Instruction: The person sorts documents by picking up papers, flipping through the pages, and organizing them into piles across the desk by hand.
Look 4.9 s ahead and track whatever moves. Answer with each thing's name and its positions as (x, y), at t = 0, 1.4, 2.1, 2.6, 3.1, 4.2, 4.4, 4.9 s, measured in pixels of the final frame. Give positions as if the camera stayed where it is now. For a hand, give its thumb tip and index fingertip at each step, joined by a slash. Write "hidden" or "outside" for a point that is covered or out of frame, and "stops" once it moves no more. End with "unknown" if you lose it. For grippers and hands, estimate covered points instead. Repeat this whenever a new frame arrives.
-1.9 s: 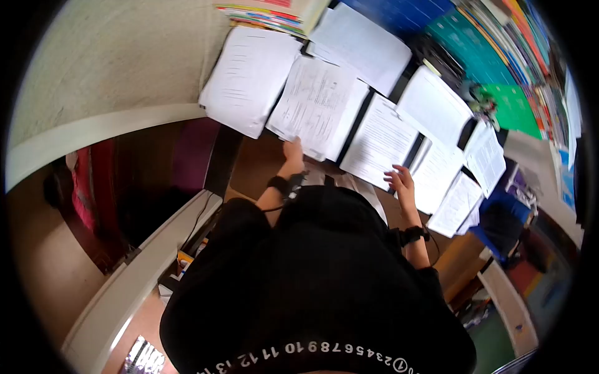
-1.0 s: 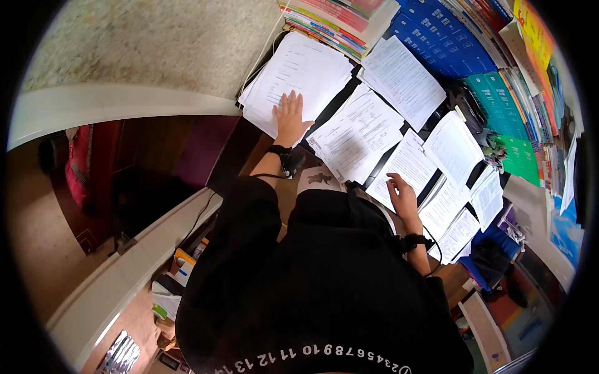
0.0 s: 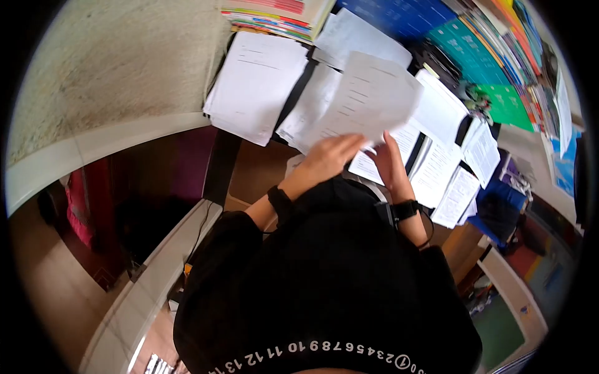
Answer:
white sheets with short lines of text: (367, 103) (436, 146) (443, 158) (446, 176) (426, 190) (438, 192) (445, 198) (442, 184)
left hand: (346, 147)/(360, 134) (405, 141)/(398, 145) (421, 154)/(415, 157) (444, 177)/(439, 180) (435, 172)/(428, 174) (451, 204)/(450, 198) (459, 208)/(457, 206) (441, 195)/(439, 197)
right hand: (385, 134)/(375, 126) (466, 173)/(465, 178) (467, 185)/(467, 190) (469, 193)/(467, 196) (450, 203)/(450, 207) (448, 194)/(450, 192) (455, 203)/(456, 202) (456, 190)/(457, 188)

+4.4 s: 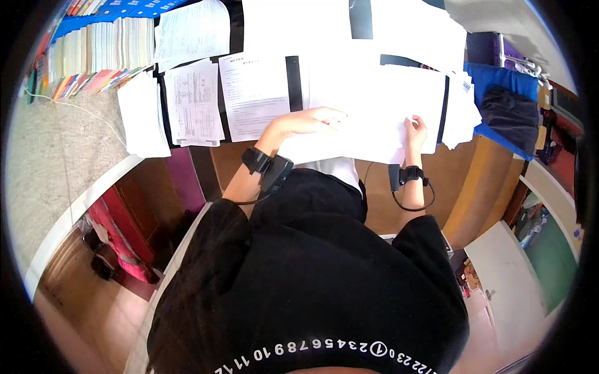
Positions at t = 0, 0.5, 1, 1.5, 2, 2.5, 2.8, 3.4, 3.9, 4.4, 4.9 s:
white sheets with short lines of text: (360, 120) (350, 101) (341, 99) (339, 93) (338, 94) (340, 96) (339, 97) (337, 98) (338, 98) (339, 98) (361, 105)
left hand: (339, 133)/(343, 129) (317, 122)/(317, 128) (325, 110)/(325, 109) (328, 105)/(325, 101) (324, 104)/(325, 100) (326, 108)/(322, 101) (315, 88)/(315, 89) (315, 84)/(310, 84) (316, 83)/(312, 83) (315, 85)/(311, 84) (324, 72)/(314, 68)
right hand: (406, 119)/(410, 117) (393, 100)/(397, 96) (380, 93)/(382, 90) (378, 68)/(381, 62) (370, 46)/(371, 39) (374, 40)/(379, 42) (376, 39)/(379, 42) (368, 72)/(373, 59) (372, 69)/(374, 59) (376, 63)/(377, 60) (402, 86)/(406, 87)

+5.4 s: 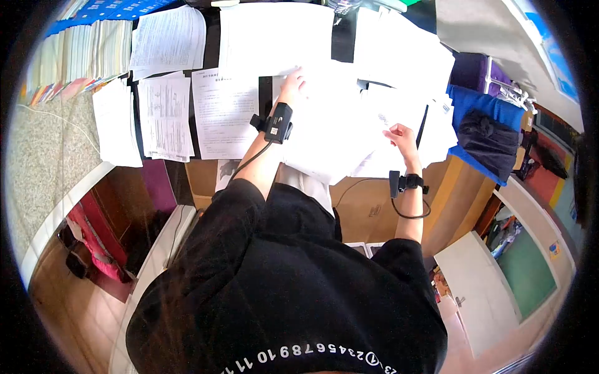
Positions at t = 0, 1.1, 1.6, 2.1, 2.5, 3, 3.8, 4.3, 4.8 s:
white sheets with short lines of text: (335, 126) (339, 115) stops
white sheet with sparse text: (117, 123) (117, 123) (117, 123) (117, 123) (113, 122) (113, 123) (109, 128) (104, 135) (256, 121)
left hand: (300, 69)/(303, 70) (310, 87)/(314, 88) (128, 120)/(116, 119) (123, 132)/(113, 130) (121, 135)/(112, 132) (116, 137)/(115, 135) (114, 138)/(113, 139) (111, 138)/(112, 139) (250, 166)/(250, 161)
right hand: (385, 132)/(389, 134) (354, 68)/(361, 70) (334, 96)/(340, 95) (158, 140)/(160, 137) (158, 141)/(161, 137) (165, 149)/(168, 144) (142, 157)/(142, 151) (141, 162)/(145, 156) (286, 139)/(286, 136)

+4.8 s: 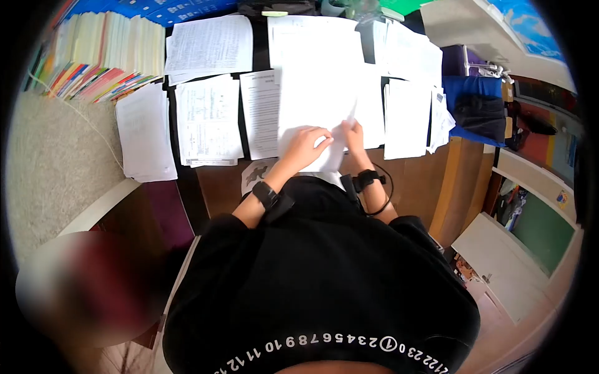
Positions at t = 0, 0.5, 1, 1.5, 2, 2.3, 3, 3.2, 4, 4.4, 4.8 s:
white sheet with sparse text: (318, 108) (385, 131) (380, 122) (354, 106) (351, 110) (340, 111) (340, 111) (340, 111) (340, 111) hidden hidden
sheaf of papers with a printed table on top: (146, 132) (146, 132) (146, 132) (146, 132) (146, 132) (146, 132) (146, 132) (145, 131) (143, 119) (188, 136) (222, 134)
left hand: (330, 139)/(327, 136) (343, 87)/(341, 87) (345, 68)/(346, 69) (335, 90)/(327, 84) (328, 114)/(314, 105) (298, 117)/(295, 107) (159, 134)/(143, 128) (160, 133)/(145, 127) (151, 165)/(138, 150) (122, 154)/(111, 145) (158, 125)/(160, 119)
right hand: (343, 122)/(341, 122) (402, 141)/(399, 139) (396, 128)/(394, 125) (366, 101)/(368, 103) (374, 107)/(378, 105) (373, 130)/(381, 129) (269, 137)/(273, 130) (253, 141)/(257, 133) (140, 149)/(145, 128) (194, 137)/(203, 133) (254, 116)/(256, 104)

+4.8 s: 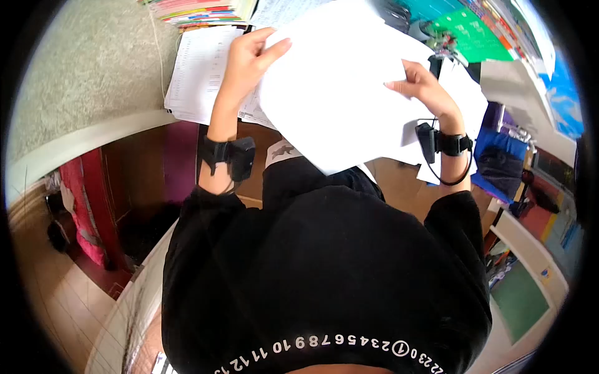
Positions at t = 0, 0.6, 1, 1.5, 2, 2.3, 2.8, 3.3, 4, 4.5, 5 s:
sheaf of papers with a printed table on top: (335, 89) (373, 91) (404, 100) (411, 105) (400, 102) (399, 101) (393, 98) (392, 101) (395, 112) (333, 121) (321, 131)
left hand: (292, 44)/(288, 42) (308, 98)/(312, 94) (346, 108)/(353, 120) (361, 101)/(367, 96) (378, 129)/(358, 89) (384, 134)/(362, 91) (354, 107)/(356, 99) (344, 103)/(361, 94) (334, 124)/(337, 115) (249, 105)/(258, 96) (224, 97)/(238, 84)
right hand: (386, 85)/(382, 77) (442, 114)/(439, 101) (451, 134)/(453, 122) (460, 140)/(459, 128) (450, 134)/(447, 122) (445, 130)/(442, 119) (442, 129)/(440, 118) (445, 130)/(443, 132) (460, 138)/(453, 145) (449, 178)/(459, 171) (413, 211)/(411, 200)

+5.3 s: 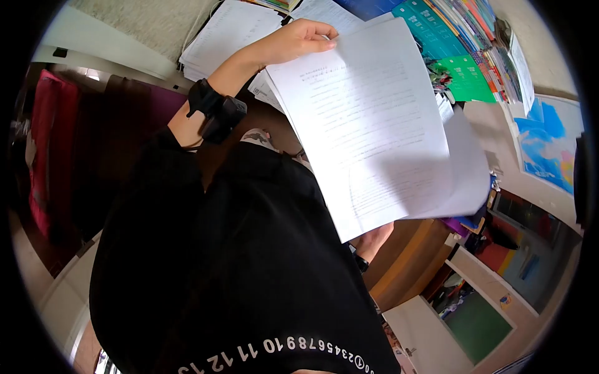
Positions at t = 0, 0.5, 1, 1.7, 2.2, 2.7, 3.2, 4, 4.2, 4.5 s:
sheaf of papers with a printed table on top: (365, 126) (375, 122) (362, 125) (324, 103) (322, 118) (338, 123) (346, 140) (339, 144) (332, 153) (327, 159)
left hand: (334, 47)/(341, 47) (325, 36)/(330, 34) (333, 53)/(328, 51) (289, 41)/(296, 38) (285, 50)/(293, 50) (303, 57)/(301, 62) (321, 88)/(327, 85) (261, 147)/(277, 112) (271, 122)/(284, 99) (275, 111)/(285, 103)
right hand: (392, 209)/(386, 198) (403, 209)/(406, 199) (388, 189)/(390, 183) (415, 213)/(416, 200) (406, 208)/(406, 199) (402, 206)/(399, 188) (381, 191)/(400, 175) (372, 212)/(379, 188) (374, 204)/(377, 179) (377, 193)/(375, 173)

